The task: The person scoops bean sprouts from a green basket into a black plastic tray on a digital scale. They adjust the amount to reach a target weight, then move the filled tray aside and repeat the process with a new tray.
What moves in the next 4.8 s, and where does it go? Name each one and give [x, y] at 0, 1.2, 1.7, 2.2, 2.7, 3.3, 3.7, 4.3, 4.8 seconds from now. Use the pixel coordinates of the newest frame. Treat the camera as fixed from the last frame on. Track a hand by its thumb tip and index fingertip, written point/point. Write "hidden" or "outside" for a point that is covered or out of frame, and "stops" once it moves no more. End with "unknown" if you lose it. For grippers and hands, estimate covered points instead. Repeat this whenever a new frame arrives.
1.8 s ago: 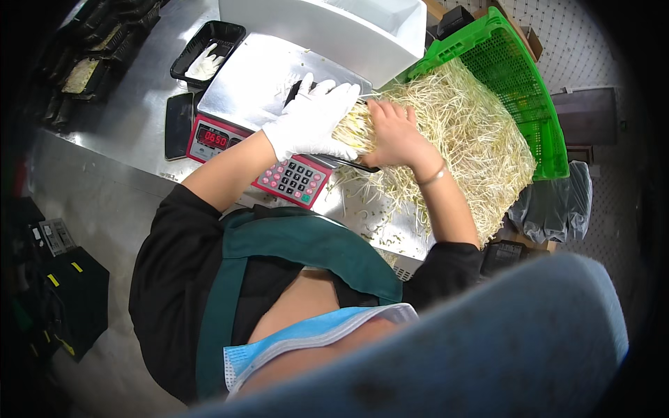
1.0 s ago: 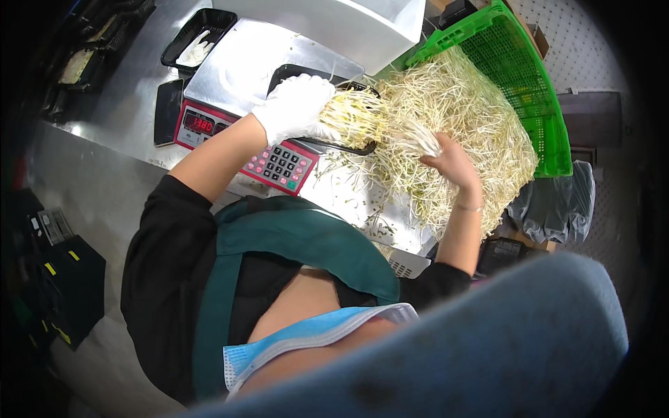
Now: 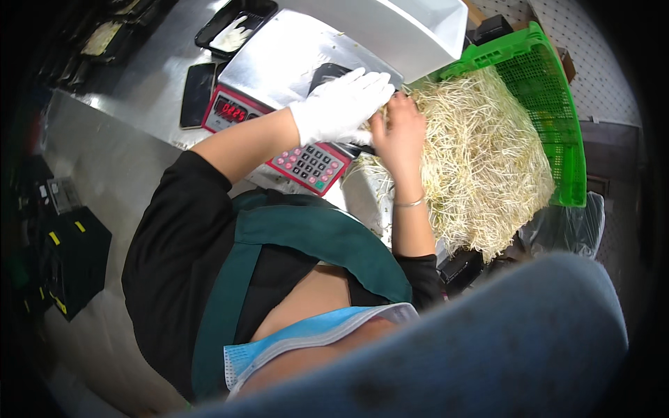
black plastic tray: [353, 110] [366, 120] [363, 116] [361, 119] [362, 115] [357, 116] [358, 116] [358, 115] [363, 106]
bunch of bean sprouts: [368, 115] [370, 114] [380, 127] [376, 130] [363, 117] [372, 124] [376, 126] [357, 118] [366, 108]
left hand: [376, 133]/[390, 87] [379, 147]/[385, 46] [370, 140]/[389, 89] [359, 140]/[378, 101] [308, 109]/[308, 48] [365, 143]/[376, 98] [366, 145]/[384, 98] [258, 70]/[261, 48] [363, 131]/[372, 88]
right hand: [378, 112]/[390, 96] [401, 128]/[396, 96] [440, 153]/[436, 127] [381, 84]/[357, 71] [457, 141]/[464, 124] [372, 138]/[391, 105] [452, 171]/[456, 167] [378, 181]/[408, 168] [356, 110]/[376, 103]

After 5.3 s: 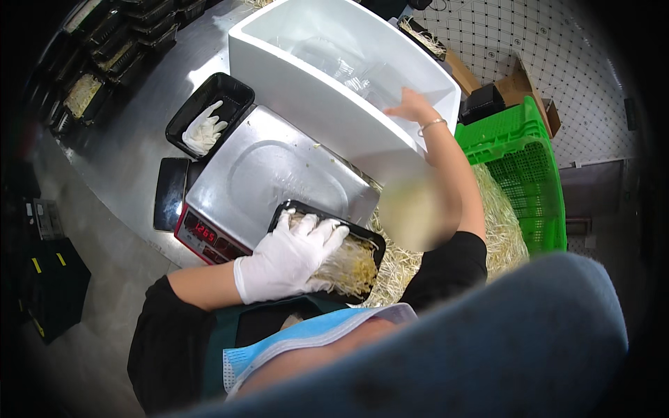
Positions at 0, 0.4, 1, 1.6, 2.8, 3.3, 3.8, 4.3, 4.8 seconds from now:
black plastic tray: [328, 251] [329, 250] [316, 313] [321, 232] [312, 232] [131, 126] hidden hidden hidden
black plastic tray: hidden hidden hidden hidden hidden hidden [387, 270] [340, 241] [340, 241]
clear plastic lid: [374, 89] [372, 87] [331, 329] [320, 233] [312, 232] [131, 126] hidden hidden hidden
bunch of bean sprouts: [343, 259] [344, 262] [316, 313] [321, 234] [312, 234] [133, 125] hidden hidden hidden
left hand: [322, 282]/[343, 228] [326, 283]/[344, 229] [287, 264]/[318, 230] [297, 183]/[304, 181] [294, 270]/[299, 290] [131, 140]/[143, 144] [116, 106]/[119, 93] [278, 289]/[292, 274] [347, 297]/[352, 288]
right hand: [385, 105]/[399, 91] [393, 94]/[402, 93] [333, 338]/[359, 319] [381, 215]/[374, 209] [446, 312]/[462, 317] [435, 311]/[448, 304] [377, 305]/[379, 292] [440, 340]/[454, 339] [461, 339]/[464, 345]

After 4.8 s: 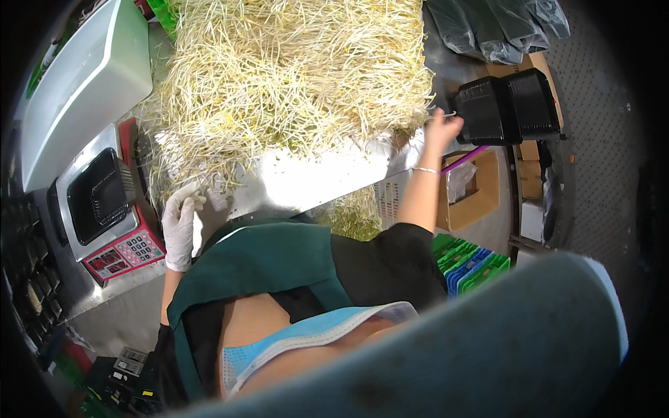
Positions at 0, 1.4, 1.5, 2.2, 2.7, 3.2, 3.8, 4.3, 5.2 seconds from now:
bunch of bean sprouts: hidden [227, 64] [225, 57] [212, 98] [222, 63] [228, 67] [198, 140] [237, 179] [225, 157]
left hand: [192, 200]/[194, 187] [208, 81]/[199, 64] [199, 86]/[188, 66] [196, 122]/[182, 105] [202, 86]/[189, 71] [210, 99]/[194, 79] [193, 167]/[172, 153] [218, 194]/[220, 174] [206, 163]/[186, 135]
right hand: [441, 113]/[456, 117] [272, 77]/[270, 55] [277, 72]/[269, 54] [301, 130]/[294, 87] [256, 78]/[261, 48] [285, 83]/[281, 58] [249, 83]/[240, 66] [223, 100]/[220, 79] [249, 171]/[236, 123]

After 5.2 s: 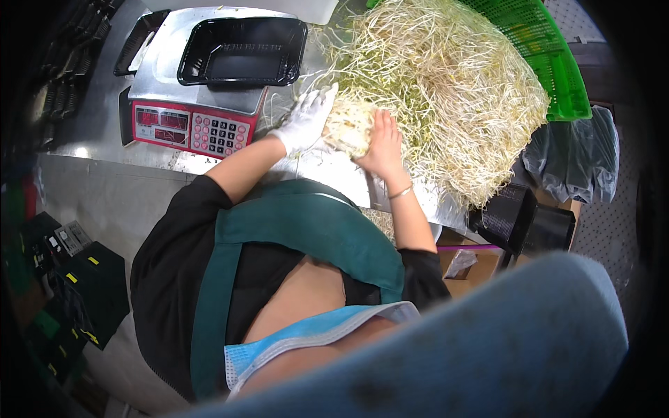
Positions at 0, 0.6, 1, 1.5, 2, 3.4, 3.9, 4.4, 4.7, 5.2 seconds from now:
black plastic tray: [243, 51] [243, 51] [243, 51] [243, 51] [243, 51] [236, 71] [239, 71] [225, 70] [226, 75] [235, 71]
bunch of bean sprouts: [350, 125] [340, 140] [357, 128] [355, 98] [352, 103] [248, 68] [269, 70] [225, 70] [222, 73] [250, 72]
left hand: [327, 116]/[338, 83] [315, 129]/[343, 108] [320, 140]/[337, 97] [319, 149]/[293, 99] [140, 52]/[149, 33] [253, 83]/[246, 22] [255, 93]/[254, 40] [196, 98]/[195, 29] [222, 113]/[211, 39] [250, 80]/[257, 32]
right hand: [354, 149]/[381, 109] [416, 119]/[426, 98] [364, 120]/[400, 98] [365, 124]/[391, 91] [366, 132]/[387, 97] [255, 93]/[261, 39] [311, 72]/[316, 47] [312, 48]/[312, 35] [255, 83]/[263, 43] [335, 76]/[329, 63]

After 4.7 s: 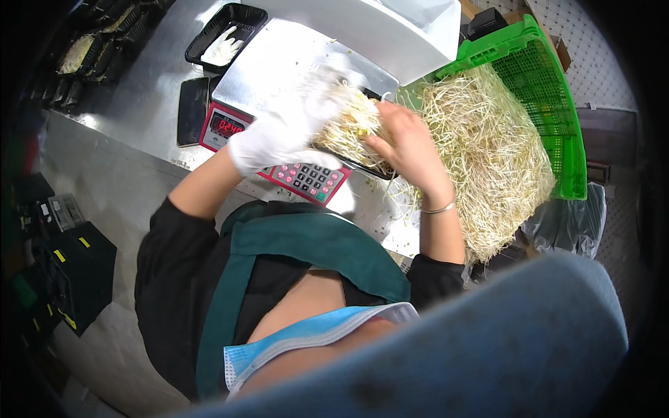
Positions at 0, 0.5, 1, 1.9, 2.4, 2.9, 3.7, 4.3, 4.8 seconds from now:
black plastic tray: [350, 127] [352, 123] [347, 128] [347, 128] [347, 128] [342, 115] [346, 116] [343, 121] [333, 116]
clear plastic lid: hidden hidden hidden hidden hidden hidden [421, 12] [368, 122] [333, 115]
bunch of bean sprouts: [348, 125] [370, 132] [348, 130] [348, 130] [348, 130] [359, 123] [363, 122] [346, 126] [335, 116]
left hand: [336, 163]/[353, 88] [360, 135]/[378, 92] [257, 42]/[272, 28] [259, 75]/[281, 64] [344, 166]/[362, 81] [352, 141]/[363, 99] [350, 158]/[371, 88] [334, 103]/[343, 98] [306, 63]/[312, 59]
right hand: [365, 142]/[380, 105] [424, 153]/[423, 141] [437, 183]/[441, 174] [302, 168]/[296, 142] [414, 138]/[427, 118] [358, 111]/[381, 91] [446, 2]/[446, 2] [430, 145]/[431, 136] [391, 100]/[382, 99]

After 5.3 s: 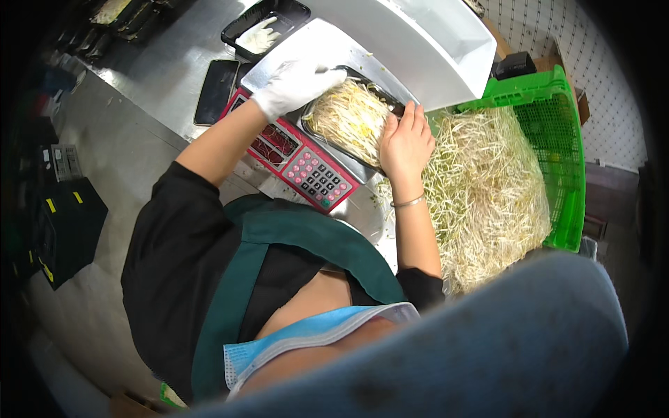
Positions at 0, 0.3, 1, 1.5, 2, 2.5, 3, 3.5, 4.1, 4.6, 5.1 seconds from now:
black plastic tray: [355, 119] [356, 116] [345, 92] hidden hidden hidden hidden hidden hidden hidden hidden
black plastic tray: hidden hidden hidden hidden [483, 292] [497, 246] [355, 95] [386, 110] stops
clear plastic lid: [355, 117] [357, 114] [348, 92] hidden hidden hidden hidden hidden hidden hidden hidden
bunch of bean sprouts: [350, 119] [352, 115] [344, 94] hidden hidden hidden hidden hidden hidden hidden hidden
bunch of bean sprouts: hidden hidden hidden hidden hidden hidden hidden [482, 221] [410, 216] [413, 200] [427, 211]
left hand: [338, 84]/[329, 86] [318, 105]/[323, 115] [328, 109]/[337, 119] [105, 6]/[108, 7] [276, 52]/[273, 27] [443, 220]/[444, 177] [326, 85]/[311, 66] [369, 214]/[381, 211] [421, 199]/[433, 169] [392, 198]/[416, 168] [400, 196]/[420, 181]
right hand: [391, 118]/[413, 104] [394, 112]/[418, 102] [403, 181]/[401, 176] [488, 239]/[491, 240] [489, 303]/[491, 307] [472, 279]/[474, 278] [466, 236]/[484, 215] [477, 239]/[494, 229] [415, 199]/[441, 175] [417, 221]/[439, 198] [449, 226]/[459, 209]

